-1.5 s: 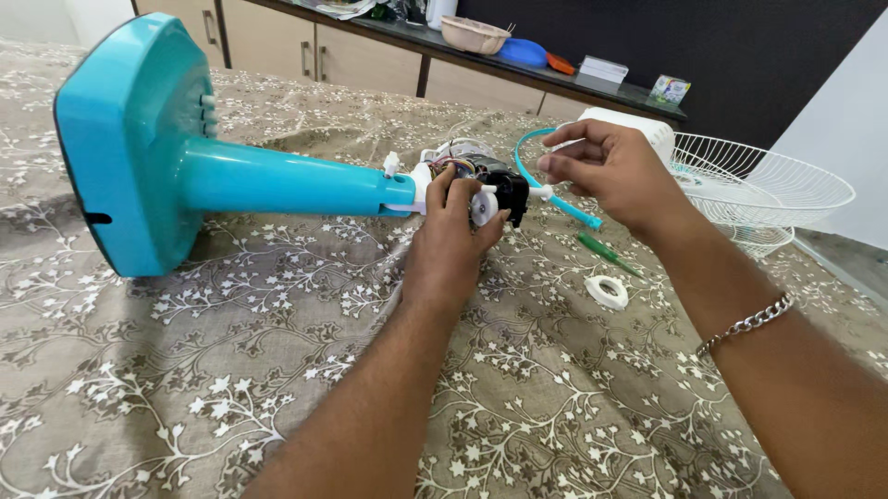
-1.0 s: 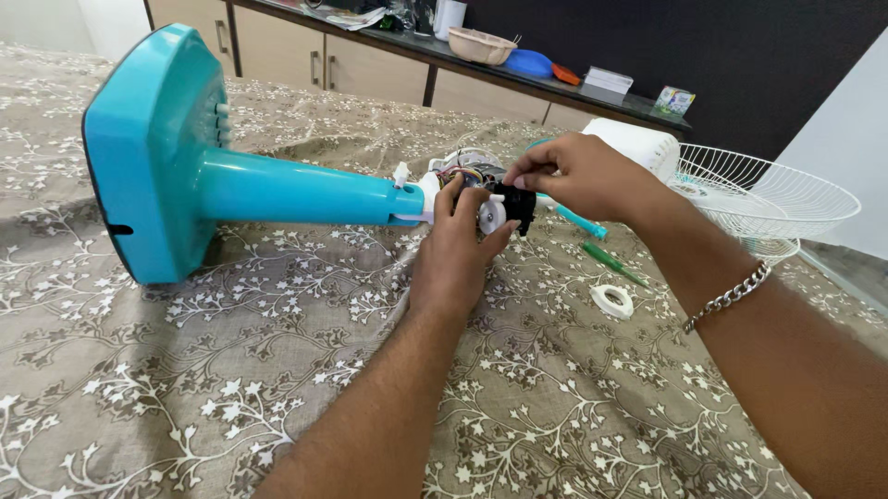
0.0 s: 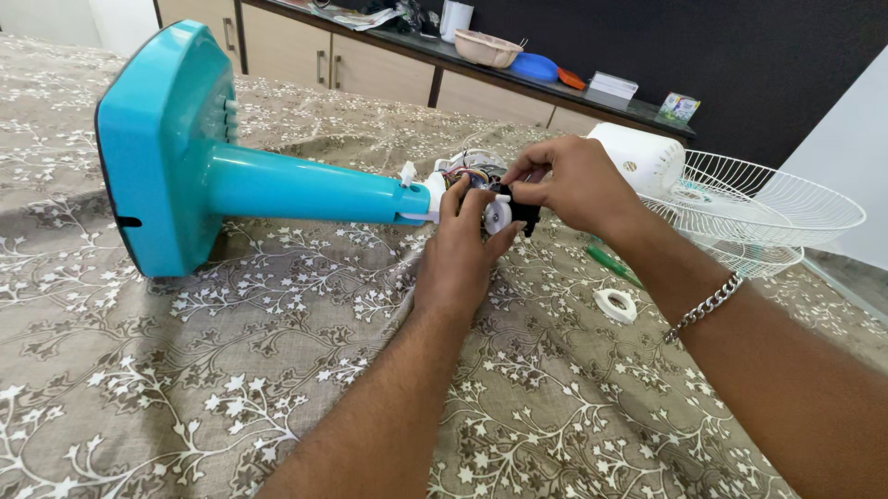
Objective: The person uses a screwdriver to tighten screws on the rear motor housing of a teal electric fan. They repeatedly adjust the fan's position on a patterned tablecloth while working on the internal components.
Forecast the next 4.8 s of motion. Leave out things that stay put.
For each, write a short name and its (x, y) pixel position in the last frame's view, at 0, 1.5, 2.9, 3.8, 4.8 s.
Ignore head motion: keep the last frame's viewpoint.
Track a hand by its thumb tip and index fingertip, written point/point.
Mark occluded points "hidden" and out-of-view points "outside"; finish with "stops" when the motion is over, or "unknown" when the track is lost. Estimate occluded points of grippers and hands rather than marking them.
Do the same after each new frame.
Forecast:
green-handled screwdriver: (608, 262) (608, 262) (587, 180) (562, 204) (557, 197)
right hand: (516, 194)/(513, 180) (517, 182)/(526, 167) (569, 186)/(590, 171) (552, 211)/(572, 198) (543, 201)/(564, 190)

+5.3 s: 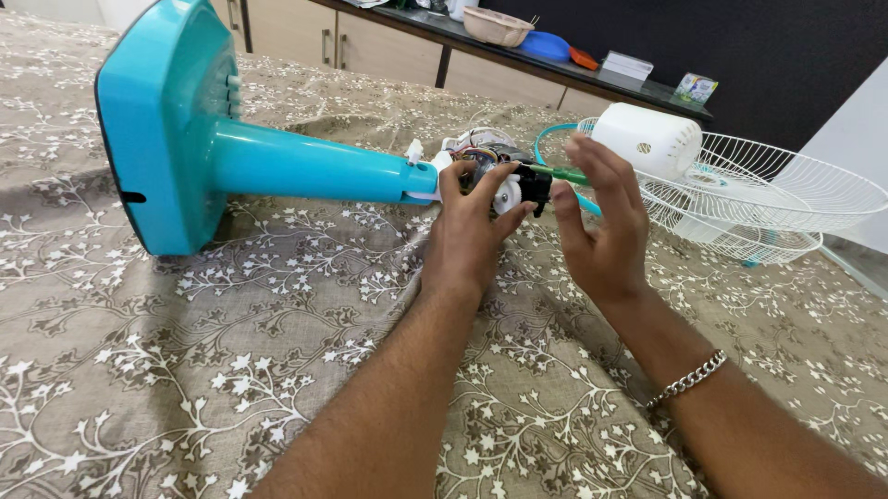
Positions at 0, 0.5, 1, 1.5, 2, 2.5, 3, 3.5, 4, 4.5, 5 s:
green-handled screwdriver: (563, 175) (566, 170) (541, 170) (556, 172) (554, 176) (556, 178) (549, 173) (555, 173) (557, 173) (554, 168) (541, 173)
right hand: (569, 186)/(578, 150) (565, 180)/(585, 132) (549, 178)/(556, 165) (557, 185)/(568, 146) (551, 188)/(565, 140) (556, 182)/(565, 144) (555, 185)/(569, 148) (553, 188)/(572, 145) (567, 188)/(578, 151) (564, 178)/(567, 145) (549, 179)/(549, 154)

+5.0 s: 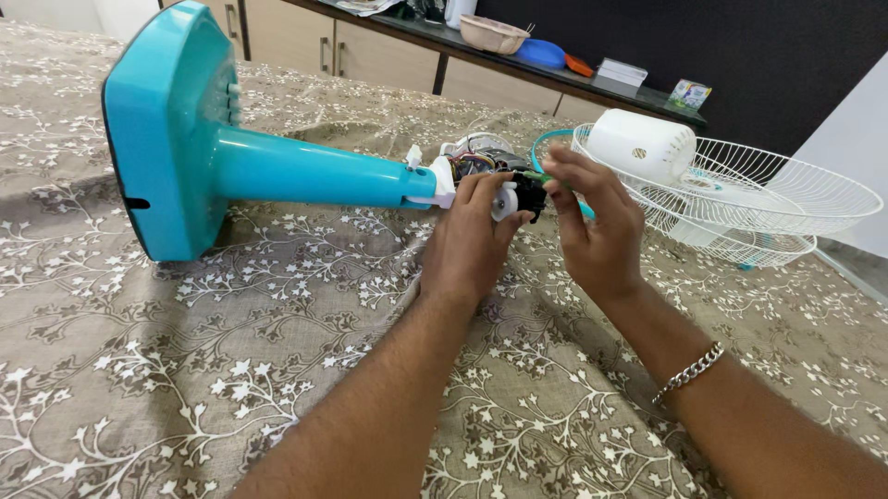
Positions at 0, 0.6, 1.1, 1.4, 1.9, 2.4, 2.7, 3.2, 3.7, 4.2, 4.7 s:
green-handled screwdriver: (541, 177) (554, 177) (556, 174) (548, 176) (534, 179) (536, 179) (551, 183) (550, 181) (541, 181) (594, 170) hidden
left hand: (527, 216)/(506, 174) (532, 220)/(513, 168) (530, 223)/(512, 173) (529, 221)/(512, 172) (529, 221)/(509, 172) (527, 220)/(502, 186) (527, 218)/(503, 183) (529, 220)/(501, 185) (525, 218)/(499, 183) (527, 219)/(501, 184) (516, 240)/(505, 190)
right hand: (549, 183)/(550, 159) (557, 189)/(566, 147) (554, 182)/(562, 145) (533, 184)/(539, 156) (545, 186)/(552, 167) (549, 186)/(553, 176) (552, 195)/(554, 168) (555, 190)/(559, 160) (553, 189)/(555, 187) (592, 162)/(630, 143) (652, 168)/(641, 163)

